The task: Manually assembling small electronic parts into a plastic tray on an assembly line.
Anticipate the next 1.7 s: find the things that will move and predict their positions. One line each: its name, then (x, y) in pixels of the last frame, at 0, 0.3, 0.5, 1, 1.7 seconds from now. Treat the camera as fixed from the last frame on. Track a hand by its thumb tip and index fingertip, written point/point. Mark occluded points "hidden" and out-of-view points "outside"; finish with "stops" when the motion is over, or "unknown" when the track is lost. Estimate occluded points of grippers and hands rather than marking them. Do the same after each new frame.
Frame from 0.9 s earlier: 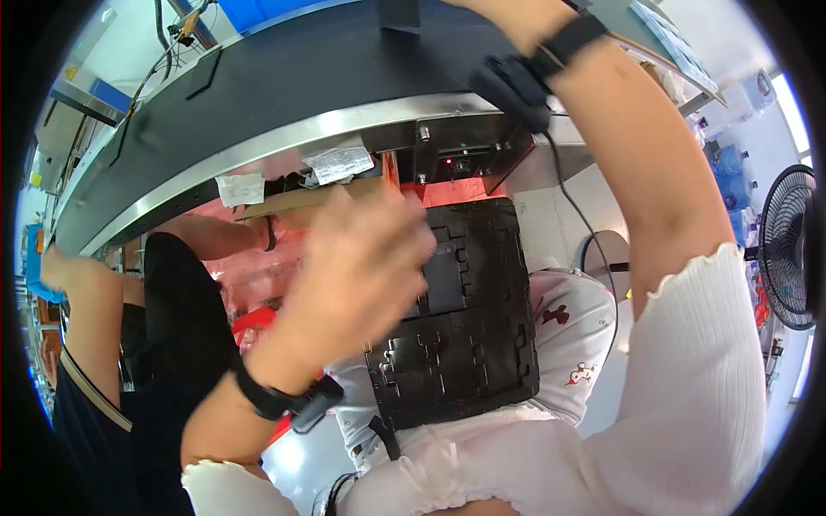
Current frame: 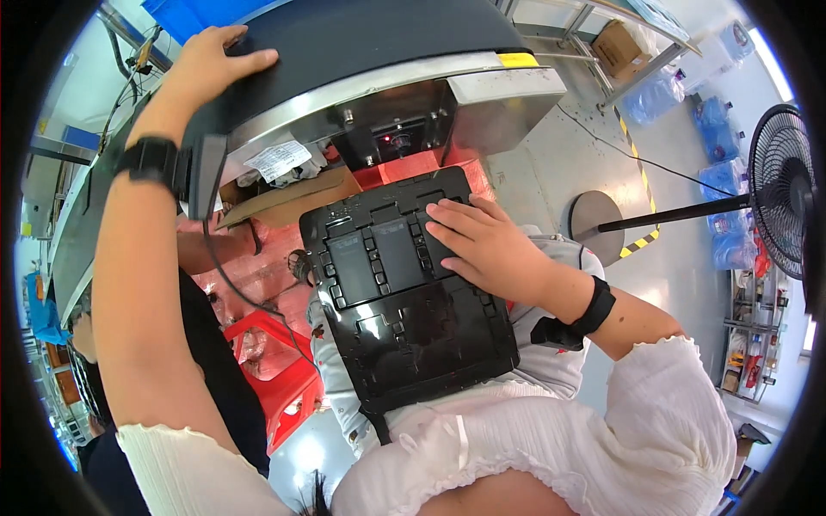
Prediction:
dark flat rectangular panel: (236, 43) (372, 319) (384, 355) stops
dark flat rectangular panel: (196, 78) (196, 78) (196, 78) (196, 78) (384, 42)
dark flat rectangular panel: hidden (112, 154) (112, 154) (112, 154) (198, 62)
left hand: (261, 54)/(239, 28) (382, 356)/(375, 275) (398, 382)/(387, 326) (388, 358)/(376, 314) (199, 69)/(204, 40)
right hand: (452, 263)/(434, 227) (461, 248)/(445, 219) (443, 184)/(430, 156) outside (413, 2)/outside

